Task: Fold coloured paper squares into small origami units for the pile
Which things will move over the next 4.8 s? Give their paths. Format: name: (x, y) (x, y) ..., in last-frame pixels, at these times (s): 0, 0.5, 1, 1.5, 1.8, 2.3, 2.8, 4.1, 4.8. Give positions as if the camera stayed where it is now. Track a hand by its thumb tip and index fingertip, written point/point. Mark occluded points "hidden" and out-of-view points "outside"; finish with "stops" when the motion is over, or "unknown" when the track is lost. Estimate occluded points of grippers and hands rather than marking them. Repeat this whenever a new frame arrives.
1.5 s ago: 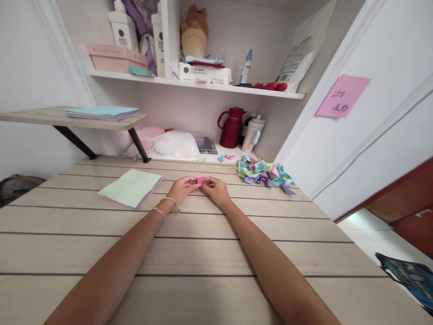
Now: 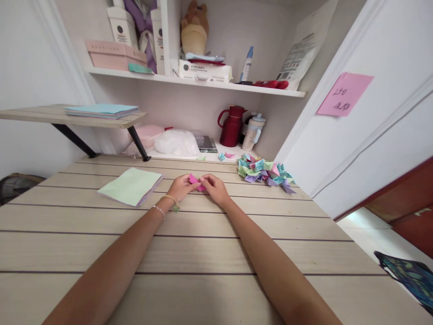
bright pink origami paper: (196, 181) (196, 181) (196, 182) (196, 182) (197, 182) (196, 182) (197, 174) (226, 169) (226, 169)
light green origami paper: (131, 187) (131, 187) (131, 187) (131, 187) (131, 187) (131, 187) (131, 187) (195, 180) (198, 175)
left hand: (200, 186)/(197, 183) (200, 185)/(199, 182) (201, 186)/(199, 183) (200, 183)/(197, 183) (199, 183)/(195, 182) (199, 184)/(195, 183) (195, 178)/(192, 173) (181, 173)/(183, 175) (191, 180)/(190, 181)
right hand: (202, 180)/(200, 182) (202, 181)/(200, 182) (203, 181)/(199, 183) (202, 182)/(199, 182) (202, 182)/(200, 180) (200, 184)/(199, 183) (204, 179)/(205, 175) (203, 186)/(207, 172) (210, 179)/(210, 173)

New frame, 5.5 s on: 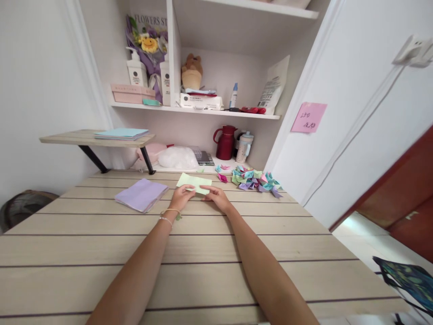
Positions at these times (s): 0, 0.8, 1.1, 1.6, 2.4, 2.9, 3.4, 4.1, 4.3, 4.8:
light green origami paper: (194, 183) (194, 187) (194, 185) (199, 182) (198, 185) (199, 182) (200, 183) (199, 186) (200, 187) (204, 192)
right hand: (206, 196)/(200, 188) (203, 194)/(202, 192) (206, 189)/(206, 191) (203, 195)/(203, 196) (202, 199)/(201, 191) (209, 187)/(209, 189) (208, 188)/(208, 185) (204, 192)/(206, 195) (205, 190)/(207, 195) (201, 193)/(199, 188)

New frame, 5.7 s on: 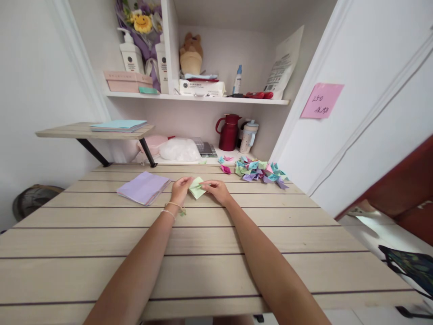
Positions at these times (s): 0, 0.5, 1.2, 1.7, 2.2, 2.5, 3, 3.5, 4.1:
light green origami paper: (197, 188) (200, 183) (205, 184) (202, 183) (201, 186) (200, 184) (196, 183) (198, 183) (205, 184)
left hand: (194, 179)/(194, 180) (193, 178)/(196, 179) (200, 183)/(198, 183) (201, 187)/(198, 181) (202, 187)/(199, 183) (202, 188)/(198, 181) (200, 186)/(197, 185) (198, 182)/(198, 180) (201, 187)/(201, 177)
right hand: (203, 188)/(201, 184) (208, 183)/(205, 179) (211, 179)/(211, 177) (207, 186)/(205, 178) (207, 183)/(205, 182) (205, 188)/(204, 180) (205, 185)/(203, 182) (205, 184)/(202, 184) (210, 182)/(206, 177)

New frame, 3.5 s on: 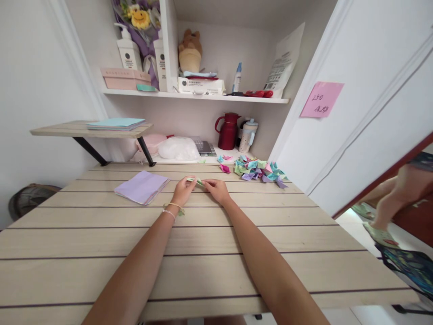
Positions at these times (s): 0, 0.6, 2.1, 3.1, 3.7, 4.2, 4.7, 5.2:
left hand: (197, 181)/(197, 179) (200, 186)/(200, 176) (202, 189)/(199, 182) (198, 183)/(197, 183) (196, 183)/(197, 183) (195, 183)/(198, 186) (202, 187)/(201, 180) (198, 184)/(199, 182)

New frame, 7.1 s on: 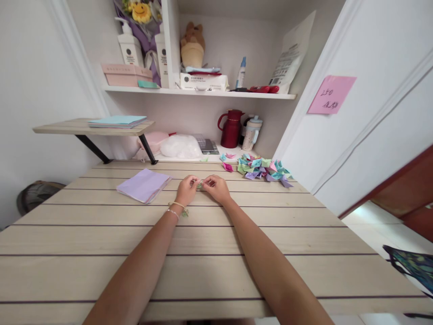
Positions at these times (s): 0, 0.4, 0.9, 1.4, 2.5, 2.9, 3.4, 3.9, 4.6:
left hand: (199, 182)/(200, 183) (197, 181)/(199, 183) (195, 180)/(196, 181) (196, 177)/(195, 174) (201, 183)/(199, 178) (202, 184)/(200, 177) (204, 186)/(202, 180) (200, 181)/(198, 181) (196, 177)/(191, 173)

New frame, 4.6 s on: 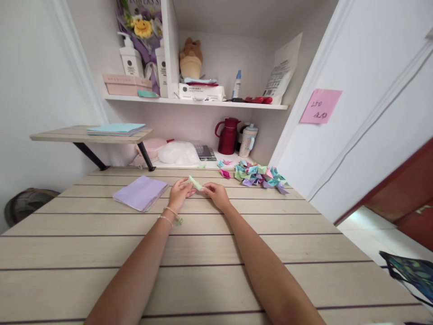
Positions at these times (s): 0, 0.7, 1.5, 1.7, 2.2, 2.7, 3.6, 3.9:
light green origami paper: (196, 184) (233, 176) hidden hidden hidden hidden hidden hidden
lavender origami paper: (140, 193) (141, 188) (140, 187) (167, 176) (203, 186) (200, 183) (191, 187) (190, 187)
left hand: (194, 184)/(189, 180) (159, 195)/(154, 194) (149, 191)/(151, 193) (168, 181)/(171, 182) (196, 195)/(193, 185) (192, 191)/(192, 190) (195, 193)/(193, 188) (198, 197)/(196, 194)
right hand: (203, 188)/(203, 188) (236, 182)/(238, 176) (228, 183)/(228, 178) (212, 191)/(215, 173) (211, 190)/(209, 185) (210, 188)/(210, 190) (201, 205)/(197, 186) (205, 192)/(205, 194)

